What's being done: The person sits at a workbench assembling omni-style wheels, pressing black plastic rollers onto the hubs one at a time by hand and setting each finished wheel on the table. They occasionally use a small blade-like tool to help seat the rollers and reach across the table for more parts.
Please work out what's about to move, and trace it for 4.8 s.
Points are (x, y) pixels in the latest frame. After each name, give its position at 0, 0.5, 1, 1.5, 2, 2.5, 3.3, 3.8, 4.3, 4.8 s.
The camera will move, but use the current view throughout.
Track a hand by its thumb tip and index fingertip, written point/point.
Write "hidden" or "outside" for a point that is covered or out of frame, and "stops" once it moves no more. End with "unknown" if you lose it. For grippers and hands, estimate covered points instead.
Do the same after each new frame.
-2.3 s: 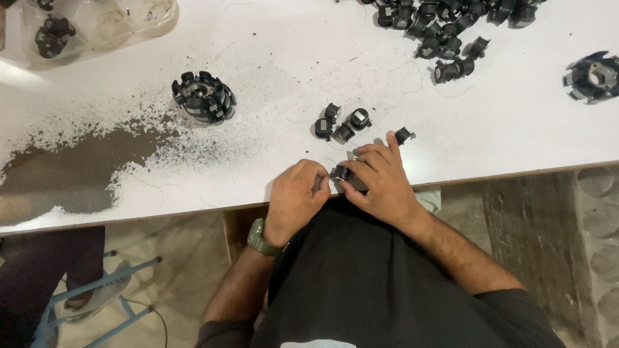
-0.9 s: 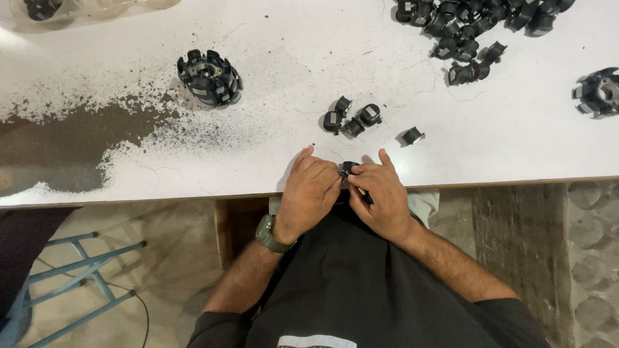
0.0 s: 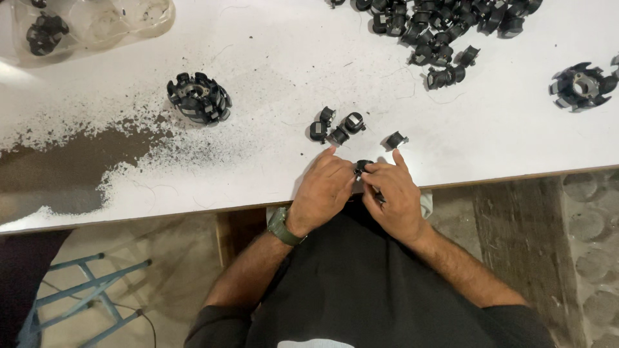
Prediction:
small black plastic roller: (363, 168) (378, 133) stops
small black plastic roller: (339, 136) (341, 137) (337, 173) (333, 175) (332, 174) (329, 173) (331, 174) (333, 176) (331, 179) (333, 181)
small blade with taped handle: (378, 195) (385, 156) (351, 157) (352, 194) (351, 197) (349, 203) (351, 155) (345, 159) (344, 160) (349, 202)
left hand: (352, 180)/(352, 174) (352, 139)/(336, 129) (332, 183)/(335, 175) (321, 186)/(322, 180) (330, 187)/(328, 187) (323, 183)/(325, 180) (317, 180)/(314, 160) (316, 185)/(318, 178) (316, 183)/(313, 180) (323, 188)/(317, 187)
right hand: (367, 184)/(366, 177) (391, 173)/(382, 165) (343, 185)/(345, 167) (344, 191)/(345, 184) (342, 193)/(341, 186) (339, 197)/(340, 192) (344, 184)/(345, 166) (335, 188)/(340, 170) (334, 192)/(337, 173) (340, 197)/(340, 190)

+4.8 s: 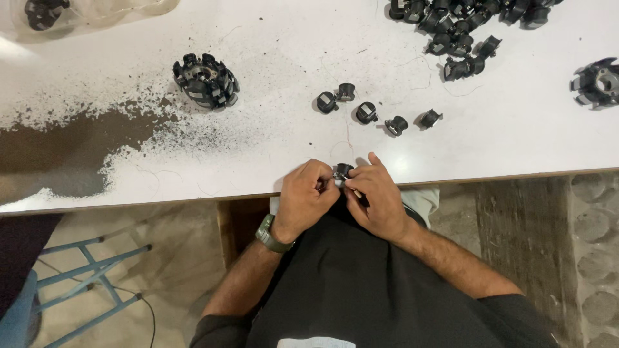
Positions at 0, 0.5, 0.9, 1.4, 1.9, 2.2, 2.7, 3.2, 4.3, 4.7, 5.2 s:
small black plastic roller: (342, 172) (354, 167) (408, 123) stops
small black plastic roller: (367, 112) (367, 112) (369, 113) (349, 163) (355, 158) (351, 158) (351, 159) (352, 160) (348, 161) (348, 161) (353, 158)
small blade with taped handle: (358, 194) (388, 163) (412, 139) (367, 138) (369, 142) (381, 158) (367, 183) (365, 184) (364, 190) (365, 169) (367, 142)
left hand: (332, 179)/(326, 178) (343, 179)/(339, 175) (365, 125)/(382, 94) (340, 169)/(353, 156) (344, 166)/(347, 158) (343, 172)/(342, 162) (341, 174)/(340, 166) (345, 170)/(345, 162) (338, 173)/(337, 168) (337, 174)/(339, 169) (347, 157)/(342, 156)
right hand: (348, 189)/(350, 182) (361, 183)/(357, 175) (412, 142)/(412, 132) (357, 174)/(358, 146) (351, 169)/(364, 155) (370, 168)/(372, 165) (359, 181)/(359, 170) (357, 182)/(358, 171) (354, 180)/(356, 176) (355, 178)/(351, 173) (353, 173)/(359, 153)

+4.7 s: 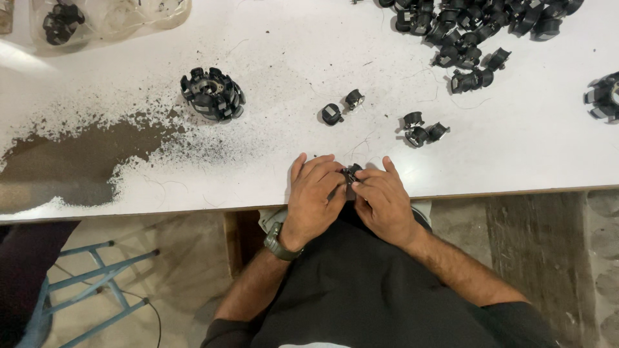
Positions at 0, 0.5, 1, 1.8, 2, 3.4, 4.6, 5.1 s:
small black plastic roller: (352, 174) (357, 171) (357, 175) (358, 178) (358, 178) (398, 135) stops
small black plastic roller: (332, 114) (332, 114) (332, 114) (332, 114) (332, 114) (346, 184) (356, 177) (357, 178)
small blade with taped handle: (370, 182) (372, 155) (372, 160) (379, 206) (372, 204) (361, 165) (372, 203) (372, 205)
left hand: (342, 187)/(344, 182) (352, 170)/(347, 168) (343, 181)/(343, 179) (346, 184)/(340, 183) (345, 186)/(341, 185) (345, 182)/(346, 162) (345, 190)/(346, 184) (348, 188)/(346, 184)
right hand: (360, 191)/(356, 186) (357, 185)/(364, 166) (359, 188)/(367, 170) (365, 198)/(368, 190) (363, 199)/(364, 190) (353, 196)/(354, 174) (364, 199)/(365, 192) (363, 201)/(364, 193)

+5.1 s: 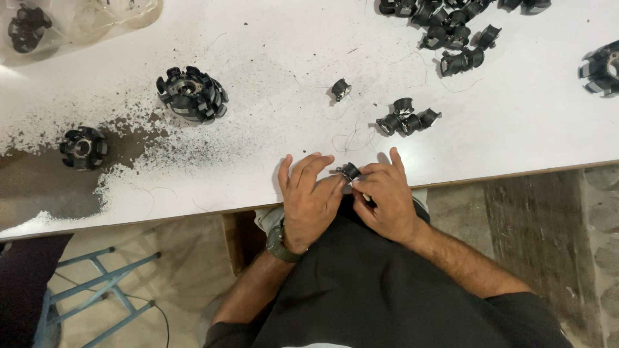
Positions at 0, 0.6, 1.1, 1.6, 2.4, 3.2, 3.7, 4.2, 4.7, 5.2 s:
small black plastic roller: (348, 172) (346, 172) (347, 170) (345, 172) (347, 173) (357, 171) (371, 160) (413, 119) stops
small black plastic roller: (340, 90) (340, 90) (340, 90) (340, 90) (340, 90) (340, 90) (340, 90) (344, 127) (350, 177) (345, 174)
small blade with taped handle: (367, 197) (366, 172) (366, 151) (362, 155) (361, 155) (373, 195) (385, 192) (393, 154) (363, 160) (364, 195)
left hand: (340, 182)/(338, 179) (337, 184)/(336, 180) (341, 170)/(335, 162) (338, 175)/(334, 163) (334, 175)/(334, 169) (345, 180)/(341, 180) (355, 169)/(353, 167) (335, 134)/(347, 115) (338, 190)/(341, 179) (336, 181)/(333, 176)
right hand: (357, 193)/(357, 187) (357, 192)/(351, 187) (350, 189)/(355, 163) (348, 183)/(353, 166) (349, 187)/(354, 168) (363, 192)/(365, 184) (376, 179)/(375, 172) (390, 172)/(384, 163) (348, 187)/(359, 171) (354, 194)/(356, 184)

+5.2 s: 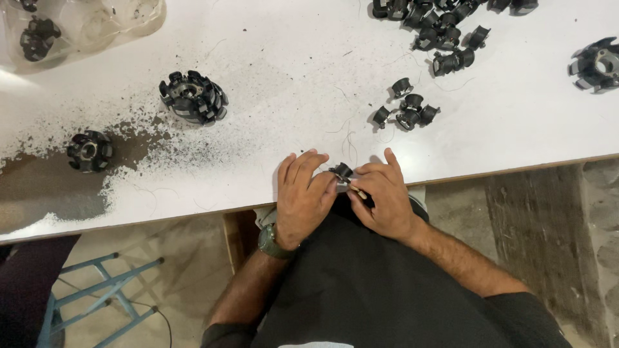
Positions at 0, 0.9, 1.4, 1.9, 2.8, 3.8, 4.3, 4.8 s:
small blade with taped handle: (361, 193) (359, 196) (360, 186) (361, 176) (356, 156) stops
left hand: (333, 180)/(330, 175) (332, 182)/(331, 178) (332, 185)/(331, 180) (324, 183)/(316, 164) (313, 188)/(306, 163) (330, 180)/(327, 178) (330, 176)/(328, 172) (329, 177)/(327, 170)
right hand: (351, 193)/(353, 182) (349, 192)/(350, 186) (350, 194)/(348, 189) (359, 186)/(349, 180) (345, 187)/(349, 168) stops

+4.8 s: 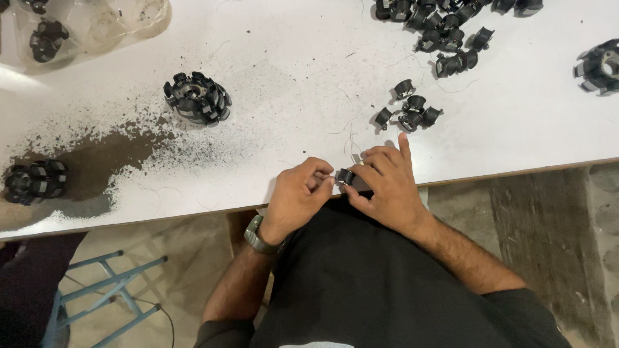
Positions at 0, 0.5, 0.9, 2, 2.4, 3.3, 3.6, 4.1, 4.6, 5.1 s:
black spoked wheel hub: (194, 95) (194, 95) (194, 95) (194, 95) (194, 95) (250, 140) (247, 150) (339, 175) (348, 171) (356, 171)
black spoked wheel hub: (202, 106) (202, 106) (202, 106) (202, 106) (202, 106) (255, 149) (253, 159) (259, 148) stops
small blade with taped handle: (357, 159) (370, 178) (364, 198) (390, 88) outside (373, 167) (407, 151) (397, 156) (378, 171) (382, 174)
left hand: (331, 178)/(329, 170) (336, 180)/(335, 178) (339, 181)/(336, 179) (334, 145)/(341, 120) (231, 166)/(219, 146) (282, 143)/(250, 108) (265, 173)/(243, 114) (345, 200)/(344, 133) (353, 176)/(344, 173) (352, 180)/(355, 167)
right hand: (349, 188)/(353, 171) (363, 188)/(358, 180) (355, 195)/(355, 187) (383, 90)/(392, 79) outside (372, 172)/(374, 168) (400, 162)/(406, 154) (398, 166)/(407, 156) (372, 172)/(377, 164) (375, 172)/(379, 164)

